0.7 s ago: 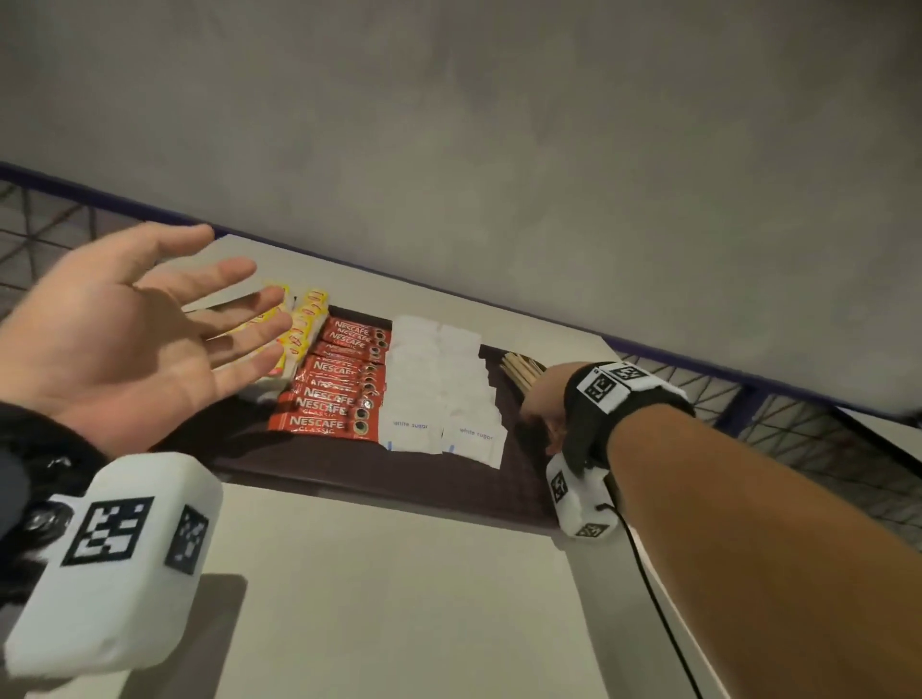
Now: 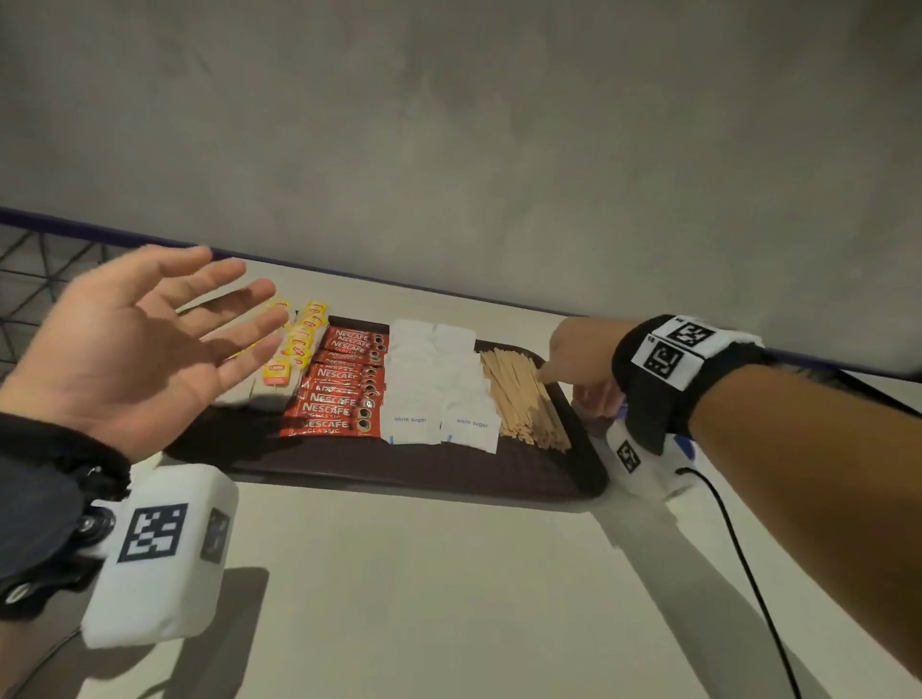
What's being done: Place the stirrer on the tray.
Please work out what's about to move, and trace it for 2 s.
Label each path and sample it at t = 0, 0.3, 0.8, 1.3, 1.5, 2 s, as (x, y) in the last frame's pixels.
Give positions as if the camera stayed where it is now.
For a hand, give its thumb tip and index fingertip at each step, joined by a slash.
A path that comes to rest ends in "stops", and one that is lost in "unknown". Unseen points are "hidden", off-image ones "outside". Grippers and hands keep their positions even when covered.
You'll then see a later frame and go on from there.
dark brown tray with sachets: (403, 415) (414, 414) (403, 407) (370, 344) (362, 330) (352, 318)
left hand: (203, 250)/(248, 260) (315, 420)/(317, 408) (199, 453)/(210, 454) (212, 368)/(225, 365) (211, 332)/(221, 324) (205, 318)/(200, 320)
right hand: (543, 375)/(560, 378) (553, 516)/(559, 513) (551, 490)/(543, 490) (484, 402)/(486, 401) (469, 378)/(471, 378) (448, 359)/(452, 357)

